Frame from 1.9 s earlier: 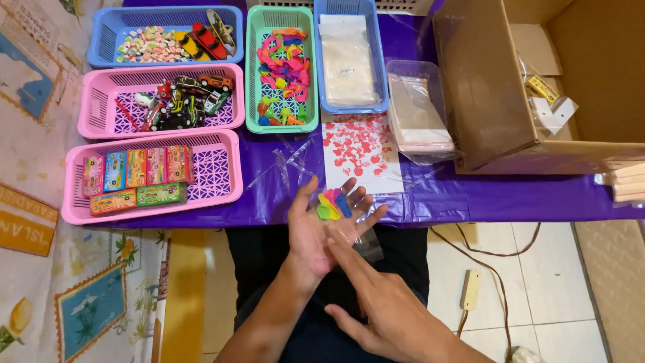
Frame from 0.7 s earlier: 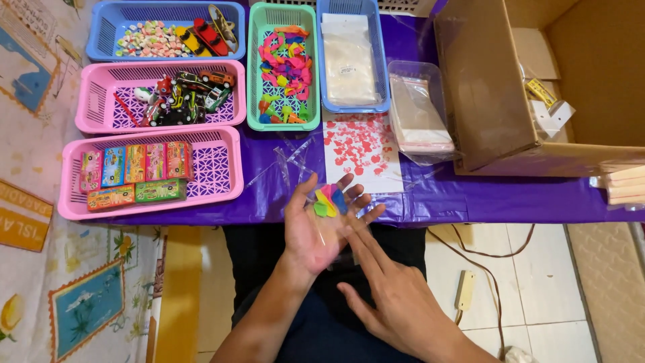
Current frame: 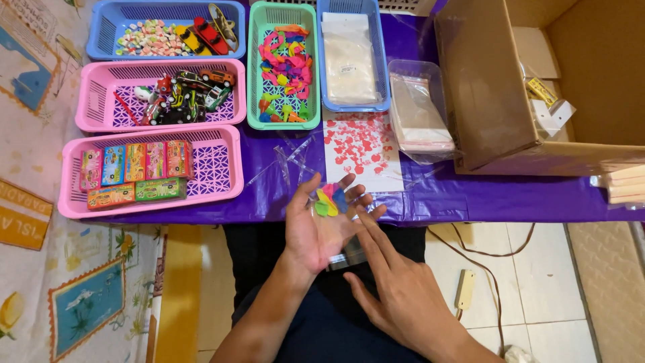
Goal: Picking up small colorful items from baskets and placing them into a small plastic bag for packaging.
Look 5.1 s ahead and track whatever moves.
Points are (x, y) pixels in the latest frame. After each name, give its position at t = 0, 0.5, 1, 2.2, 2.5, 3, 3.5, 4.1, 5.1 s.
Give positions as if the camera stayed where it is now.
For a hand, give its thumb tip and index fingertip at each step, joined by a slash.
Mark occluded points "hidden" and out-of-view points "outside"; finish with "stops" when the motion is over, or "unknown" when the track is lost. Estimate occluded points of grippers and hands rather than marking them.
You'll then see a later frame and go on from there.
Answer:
clear plastic bag of colorful balloons: (337, 222) (330, 212) (296, 168) (241, 77) (242, 80) (249, 87) (297, 144) (314, 212) (312, 206)
small orange balloon: hidden hidden hidden hidden hidden (312, 43) (353, 117) (379, 172) (382, 186)
left hand: (321, 177)/(352, 178) (316, 170)/(347, 169) (277, 130)/(306, 132) (209, 52)/(240, 48) (209, 55)/(242, 51) (219, 57)/(250, 55) (271, 103)/(306, 104) (288, 173)/(325, 176) (285, 171)/(319, 172)
right hand: (345, 275)/(356, 225) (346, 275)/(347, 228) (357, 202)/(349, 186) (309, 60)/(312, 54) (311, 60)/(315, 58) (316, 41)/(313, 44) (359, 108)/(354, 118) (369, 179)/(362, 171) (389, 189)/(375, 176)

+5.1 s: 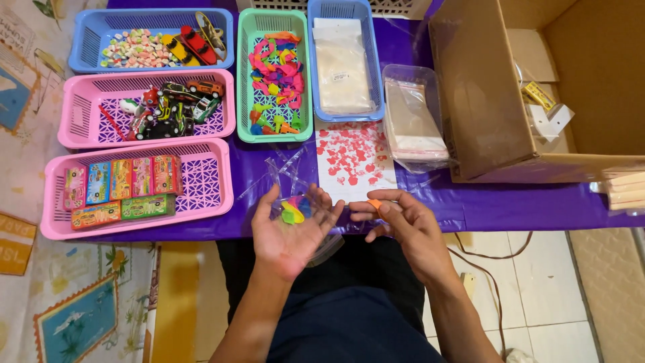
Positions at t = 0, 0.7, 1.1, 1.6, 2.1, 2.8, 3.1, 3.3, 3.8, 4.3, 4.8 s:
clear plastic bag of colorful balloons: (304, 224) (314, 230) (308, 232) (312, 232) (313, 235) (319, 240) (325, 235) (325, 238) stops
small orange balloon: (375, 204) (355, 228) (339, 248) (346, 247) (333, 253) (320, 244) (323, 238) (326, 240) (335, 244) stops
left hand: (276, 189)/(311, 188) (292, 190)/(327, 194) (290, 189)/(317, 194) (291, 189)/(323, 200) (295, 194)/(325, 202) (306, 195)/(338, 206) (300, 193)/(333, 198) (300, 194)/(336, 198) (305, 197)/(343, 198) stops
right hand: (382, 207)/(368, 193) (337, 251)/(336, 258) (334, 256)/(316, 239) (334, 257)/(336, 253) (328, 260)/(321, 237) (332, 263)/(326, 238) (341, 305)/(329, 289) (340, 318)/(317, 274) (336, 323)/(311, 255) (331, 328)/(303, 258) (329, 322)/(304, 256)

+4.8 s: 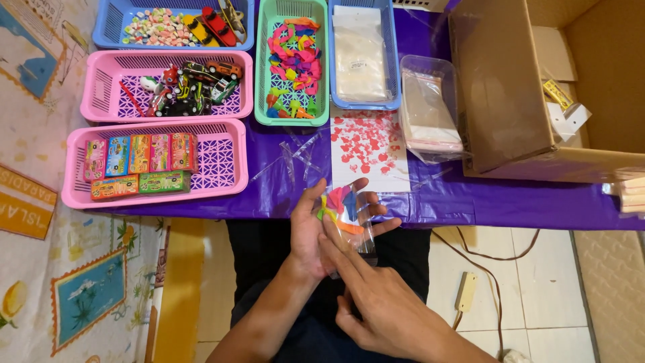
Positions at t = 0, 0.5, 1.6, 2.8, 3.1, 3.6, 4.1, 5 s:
left hand: (326, 180)/(365, 182) (327, 179)/(365, 181) (324, 180)/(362, 183) (323, 178)/(359, 181) (325, 180)/(362, 182) (325, 181)/(363, 183) (324, 181)/(364, 183) (315, 177)/(350, 181)

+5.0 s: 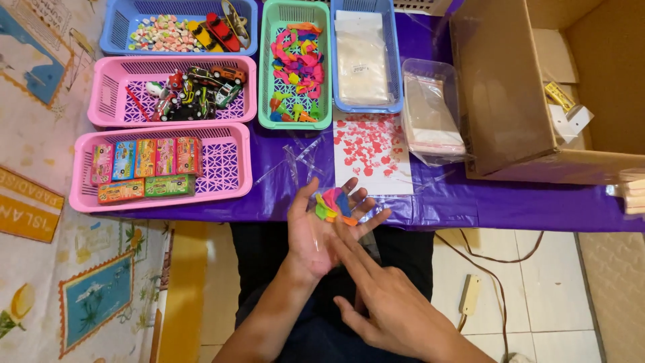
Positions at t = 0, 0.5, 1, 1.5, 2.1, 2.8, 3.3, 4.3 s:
clear plastic bag of colorful balloons: (340, 222) (332, 218) (329, 215) (324, 215) (323, 218) (322, 217) (309, 193) (225, 70)
small orange balloon: (348, 220) (339, 210) (337, 208) (331, 209) (336, 210) (336, 210) (323, 185) (236, 65)
left hand: (318, 179)/(353, 183) (310, 175)/(344, 177) (306, 171)/(343, 171) (305, 173)/(339, 174) (307, 175)/(340, 176) (308, 175)/(340, 178) (290, 151)/(322, 152) (195, 39)/(229, 34)
right hand: (335, 303)/(327, 238) (335, 307)/(324, 243) (334, 313)/(320, 247) (336, 299)/(329, 235) (336, 302)/(324, 245) (335, 307)/(317, 247) (330, 278)/(315, 224) (322, 45)/(314, 21)

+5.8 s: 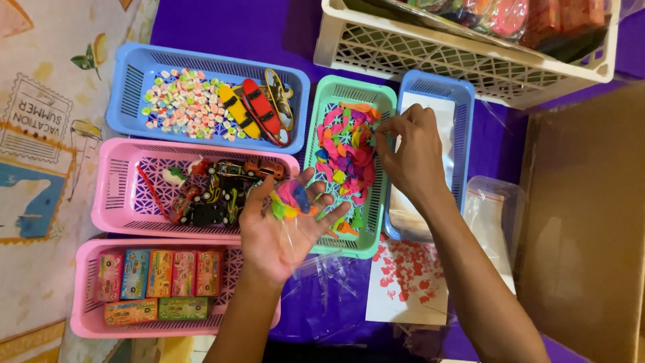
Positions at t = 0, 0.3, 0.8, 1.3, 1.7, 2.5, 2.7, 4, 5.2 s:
clear plastic bag of colorful balloons: (293, 217) (292, 219) (294, 220) (302, 223) (306, 226) (304, 237) (298, 234) (296, 234) (375, 290)
small orange balloon: (310, 211) (310, 213) (311, 215) (316, 215) (324, 218) (324, 230) (315, 225) (316, 224) (395, 286)
small pink balloon: hidden hidden hidden hidden hidden hidden hidden (385, 179) (424, 353)
left hand: (272, 179)/(308, 177) (270, 182)/(308, 179) (271, 181)/(308, 179) (276, 180)/(315, 178) (284, 181)/(324, 181) (280, 195)/(334, 185) (267, 193)/(320, 181) (268, 191)/(318, 181) (359, 252)/(388, 250)
right hand: (379, 134)/(378, 132) (347, 169)/(357, 148) (373, 155)/(368, 148) (374, 164)/(372, 150) (376, 161)/(375, 157) (375, 161)/(375, 156) (375, 163)/(375, 154) (395, 177)/(390, 183) outside

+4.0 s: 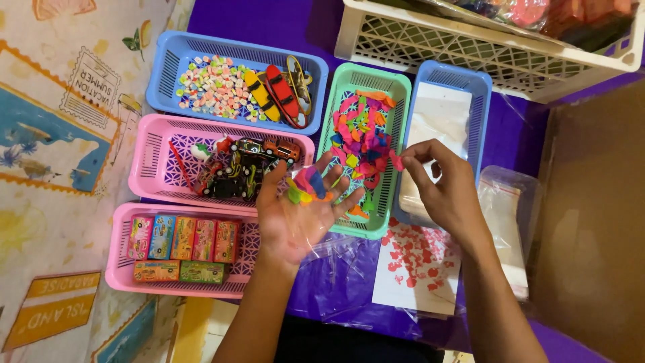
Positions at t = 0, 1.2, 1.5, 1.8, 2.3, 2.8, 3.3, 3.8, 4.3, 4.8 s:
clear plastic bag of colorful balloons: (308, 205) (381, 263) (386, 279) (389, 285) (390, 297) (388, 283) (400, 294) (397, 289) (378, 285) (315, 252)
small orange balloon: (328, 197) (400, 261) (402, 269) (405, 278) (410, 293) (408, 276) (421, 292) (417, 285) (393, 276) (330, 245)
small pink balloon: (396, 160) (423, 318) (414, 319) (415, 318) (411, 337) (388, 282) (390, 294) (389, 285) (368, 277) (307, 253)
left hand: (285, 162)/(331, 157) (366, 225)/(396, 227) (374, 237)/(402, 245) (378, 241)/(407, 257) (361, 244)/(419, 250) (358, 229)/(413, 239) (370, 240)/(431, 251) (366, 235)/(426, 244) (345, 229)/(399, 238) (272, 216)/(328, 205)
right hand: (406, 158)/(401, 165) (438, 337)/(440, 328) (425, 332)/(429, 333) (426, 334)/(436, 341) (431, 355)/(432, 355) (420, 362)/(423, 351) outside/(384, 312) outside/(387, 313) outside/(381, 314) outside/(374, 313)

